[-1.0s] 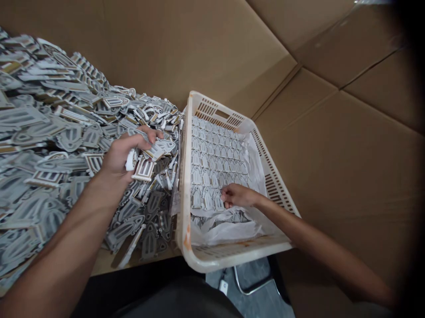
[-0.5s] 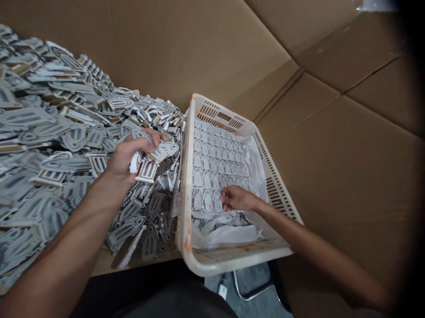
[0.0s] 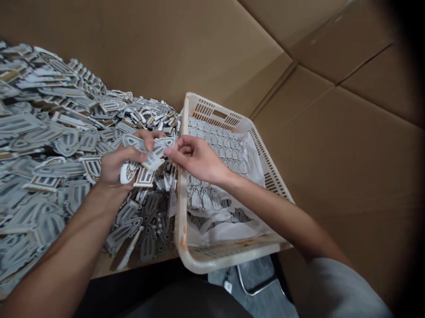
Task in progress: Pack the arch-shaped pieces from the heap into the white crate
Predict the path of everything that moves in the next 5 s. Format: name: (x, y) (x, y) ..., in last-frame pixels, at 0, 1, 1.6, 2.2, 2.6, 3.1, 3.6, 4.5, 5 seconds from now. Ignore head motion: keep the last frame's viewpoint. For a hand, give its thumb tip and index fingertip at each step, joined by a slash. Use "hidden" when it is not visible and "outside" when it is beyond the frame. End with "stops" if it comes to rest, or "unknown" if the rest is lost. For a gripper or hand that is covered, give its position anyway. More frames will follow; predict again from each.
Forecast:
white arch-shaped piece: (157, 154) (219, 175) (226, 193) (233, 198) stops
white arch-shaped piece: (133, 144) (145, 146) (146, 147) (157, 145) (163, 141) (238, 183) (239, 196) stops
white arch piece with gold trim: (128, 172) (128, 158) (129, 158) (137, 160) (147, 165) (135, 154) (166, 149) (259, 168) (248, 195)
white arch piece with gold trim: (145, 177) (141, 175) (140, 175) (143, 176) (143, 179) (134, 175) (142, 176) (183, 268) hidden
left hand: (149, 158)/(149, 150) (142, 141)/(150, 134) (143, 142)/(152, 136) (154, 144)/(156, 140) (168, 145)/(159, 152) (134, 136)/(129, 144) (165, 147)/(152, 148) (235, 197)/(219, 185) unknown
right hand: (158, 150)/(175, 158) (216, 174)/(223, 173) (231, 197)/(229, 190) (215, 175)/(218, 177) (161, 148)/(166, 145) (240, 186)/(248, 188) (237, 200)/(242, 205) (255, 158)/(246, 159) (246, 197)/(249, 198)

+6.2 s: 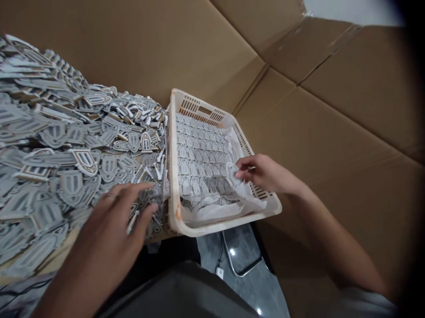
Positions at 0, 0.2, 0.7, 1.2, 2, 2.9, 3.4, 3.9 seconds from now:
white arch piece with gold trim: (233, 173) (241, 175) (236, 186) (234, 184) hidden hidden hidden hidden
white arch-shaped piece: hidden hidden hidden hidden (138, 137) (243, 179) (241, 183) hidden
handful of white and gold arch pieces: hidden hidden hidden hidden (124, 147) (124, 146) (120, 147) (114, 149)
left hand: (157, 202)/(152, 186) (141, 188)/(124, 179) (155, 185)/(137, 172) (154, 174)/(137, 167) (139, 148)/(128, 138) (136, 145)/(127, 144) unknown
right hand: (233, 177)/(240, 181) (243, 177)/(250, 180) (237, 189)/(241, 192) (230, 178)/(236, 183) (139, 137)/(138, 135) (249, 182)/(245, 179) (245, 187)/(241, 181) (196, 156)/(201, 159)

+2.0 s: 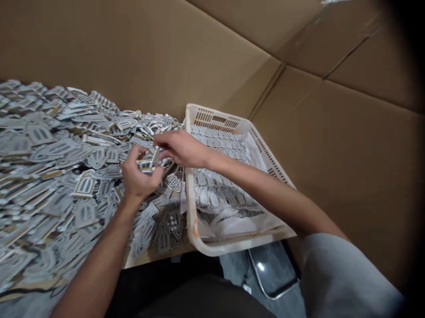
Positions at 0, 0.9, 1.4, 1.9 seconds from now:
white arch-shaped piece: (157, 155) (266, 188) (264, 192) hidden
handful of white and gold arch pieces: (146, 164) (146, 164) (142, 166) (137, 170)
right hand: (158, 155)/(157, 153) (273, 191)/(268, 188) (269, 197)/(263, 190) (210, 170)/(216, 172)

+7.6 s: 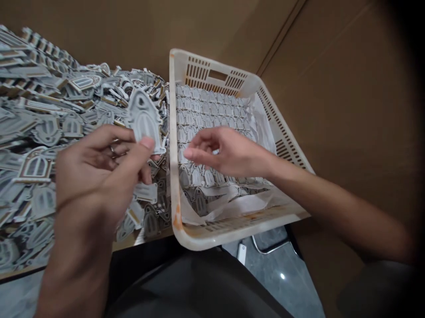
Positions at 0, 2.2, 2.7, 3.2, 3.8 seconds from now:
handful of white and gold arch pieces: (141, 200) (129, 181) (123, 174) hidden hidden
white arch-shaped piece: (145, 120) (212, 197) stops
white arch piece with gold trim: hidden hidden hidden (87, 137) (216, 140)
left hand: (155, 144)/(144, 149) (62, 139)/(75, 149) (36, 137)/(50, 137) unknown
right hand: (182, 160)/(193, 164) (218, 195)/(225, 203) (172, 172)/(171, 147) (101, 148)/(81, 135) (222, 140)/(226, 147)

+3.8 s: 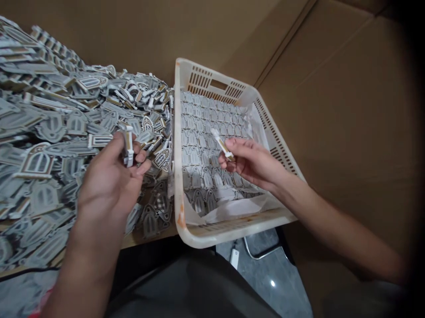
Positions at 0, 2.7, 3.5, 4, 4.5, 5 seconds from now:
white arch piece with gold trim: (222, 145) (223, 196) stops
white arch piece with gold trim: (129, 147) hidden (191, 161) (193, 160) (232, 187) (235, 196)
right hand: (226, 145)/(228, 151) (230, 203)/(233, 206) (187, 166)/(189, 146) (205, 171)/(208, 169) (237, 189)/(244, 193) (241, 203)/(244, 207)

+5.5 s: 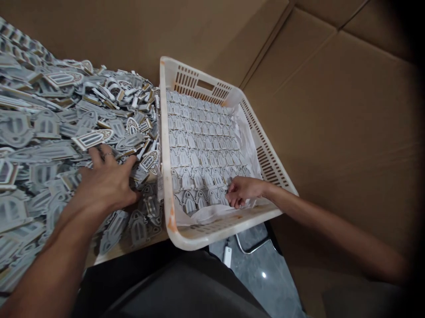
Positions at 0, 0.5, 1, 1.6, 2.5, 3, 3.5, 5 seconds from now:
bunch of white and gold arch pieces: hidden hidden (117, 142) (99, 125) (112, 148) (112, 150) (115, 149) (109, 159)
white arch-shaped piece: hidden hidden hidden hidden (201, 137) (231, 185) (231, 192) (222, 190)
left hand: (137, 186)/(131, 163) (131, 177)/(134, 157) (131, 170)/(137, 154) (97, 129)/(84, 124) (112, 137)/(96, 133) (111, 135)/(94, 132) (114, 135)/(98, 132) (125, 151)/(123, 140)
right hand: (222, 201)/(231, 204) (217, 191)/(229, 194) (212, 188)/(224, 194) (189, 158)/(196, 163) (210, 142)/(222, 150) (235, 188)/(243, 192) (236, 196)/(240, 199) unknown

